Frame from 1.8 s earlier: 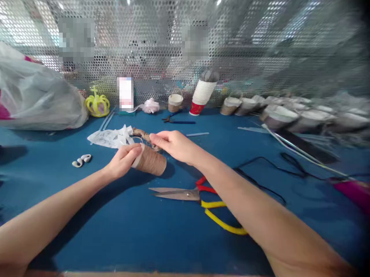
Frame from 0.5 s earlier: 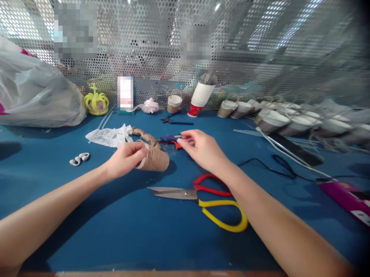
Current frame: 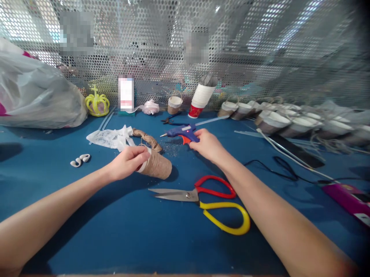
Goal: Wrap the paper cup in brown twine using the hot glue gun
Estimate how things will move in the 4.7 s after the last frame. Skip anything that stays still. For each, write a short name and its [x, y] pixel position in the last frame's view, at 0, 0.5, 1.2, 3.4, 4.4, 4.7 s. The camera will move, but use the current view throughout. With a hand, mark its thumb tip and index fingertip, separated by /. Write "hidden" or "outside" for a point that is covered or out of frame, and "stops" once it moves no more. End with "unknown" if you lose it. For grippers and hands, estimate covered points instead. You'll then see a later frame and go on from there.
blue hot glue gun: [184, 133] [195, 155] [186, 170] [189, 170] [182, 184] [190, 170]
left hand: [151, 153]/[141, 164] [148, 152]/[143, 161] [149, 150]/[146, 161] [149, 155]/[147, 166] [149, 153]/[145, 164] [150, 154]/[149, 165]
right hand: [188, 144]/[189, 137] [186, 167]/[192, 176] [178, 178]/[188, 182] [186, 176]/[183, 180] [183, 186]/[184, 191] [185, 177]/[189, 184]

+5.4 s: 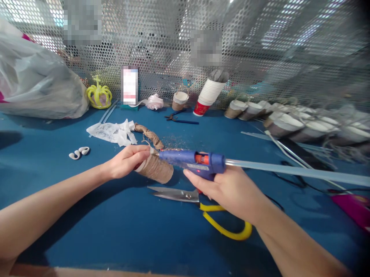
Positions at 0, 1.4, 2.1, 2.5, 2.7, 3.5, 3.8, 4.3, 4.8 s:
blue hot glue gun: [195, 161] [191, 174] [190, 174] [194, 159] [192, 157] [202, 132] [197, 138] [203, 142] [203, 142]
right hand: [189, 170]/[200, 187] [185, 180]/[197, 187] [184, 180]/[194, 188] [186, 168]/[201, 183] [185, 167]/[200, 182] [194, 139]/[196, 145] [192, 138]/[201, 149] [150, 132]/[149, 150] [160, 134]/[162, 138]

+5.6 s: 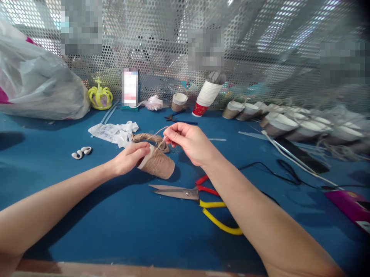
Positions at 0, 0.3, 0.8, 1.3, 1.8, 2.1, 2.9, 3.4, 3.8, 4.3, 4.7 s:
twine-wrapped paper cup: [157, 163] [161, 167] [164, 169] [165, 170] [162, 155] [163, 155] [162, 167] [161, 165] [154, 155] [154, 157] [156, 166]
bundle of brown twine: [150, 138] [150, 138] [150, 138] [150, 138] [150, 138] [150, 138] [150, 138] [148, 125] [157, 107] [158, 101] [165, 113]
left hand: [150, 149]/[145, 157] [153, 153]/[145, 162] [154, 156]/[142, 166] [154, 157]/[142, 167] [147, 146]/[137, 158] [150, 144]/[146, 155] [158, 156]/[145, 164] [158, 154]/[145, 163] [150, 142]/[141, 149] [149, 143]/[141, 148] [153, 150]/[144, 155]
right hand: [162, 131]/[166, 135] [161, 133]/[163, 138] [157, 139]/[160, 143] [155, 142]/[157, 146] [161, 143]/[155, 148] [160, 170]/[155, 144] [162, 143]/[159, 135] [158, 122]/[154, 122] [160, 108]/[158, 108] [162, 100]/[163, 96] [139, 132]/[133, 127]

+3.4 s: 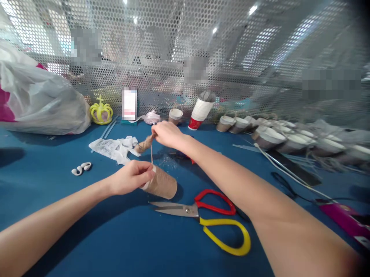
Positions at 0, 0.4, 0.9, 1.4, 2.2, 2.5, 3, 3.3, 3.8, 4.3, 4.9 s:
twine-wrapped paper cup: [160, 182] [152, 172] [152, 175] [155, 184] [157, 174] [153, 175] [151, 177] [150, 176] [150, 178] stops
blue hot glue gun: [185, 156] [185, 156] [185, 156] [188, 156] [192, 155] [192, 156] [193, 154] [192, 181] [185, 190] [184, 193] [185, 195]
bundle of brown twine: [147, 142] [155, 125] [156, 118] [162, 129] stops
left hand: [157, 172]/[144, 180] [149, 159]/[140, 166] [147, 161]/[140, 165] [152, 168]/[143, 172] [153, 167]/[142, 175] [151, 165]/[141, 173] [148, 163]/[140, 170] [149, 160]/[144, 169] [151, 161]/[147, 172] stops
right hand: [156, 137]/[152, 137] [157, 124]/[155, 124] [159, 116]/[160, 113] [138, 147]/[132, 142] [195, 162]/[198, 167] [195, 161]/[197, 167] [192, 173]/[188, 172] [183, 195]/[186, 198] [179, 196]/[186, 203] [180, 199]/[181, 202] [181, 199]/[186, 204]

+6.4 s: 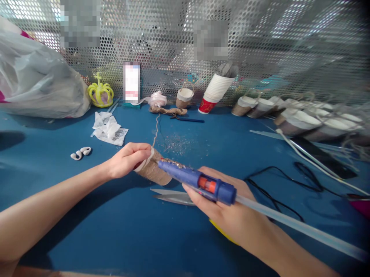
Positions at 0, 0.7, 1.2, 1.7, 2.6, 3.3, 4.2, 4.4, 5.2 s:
blue hot glue gun: [199, 182] [200, 179] [198, 184] [202, 176] hidden [199, 178] [194, 188] [190, 193] [201, 167]

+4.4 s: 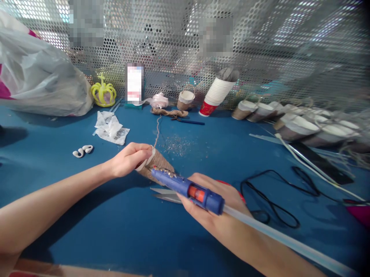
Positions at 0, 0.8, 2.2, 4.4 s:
blue hot glue gun: [190, 191] [201, 167] [195, 181] [202, 143]
right hand: [185, 192]/[188, 198] [189, 173]/[186, 178] [184, 187]/[195, 197] unknown

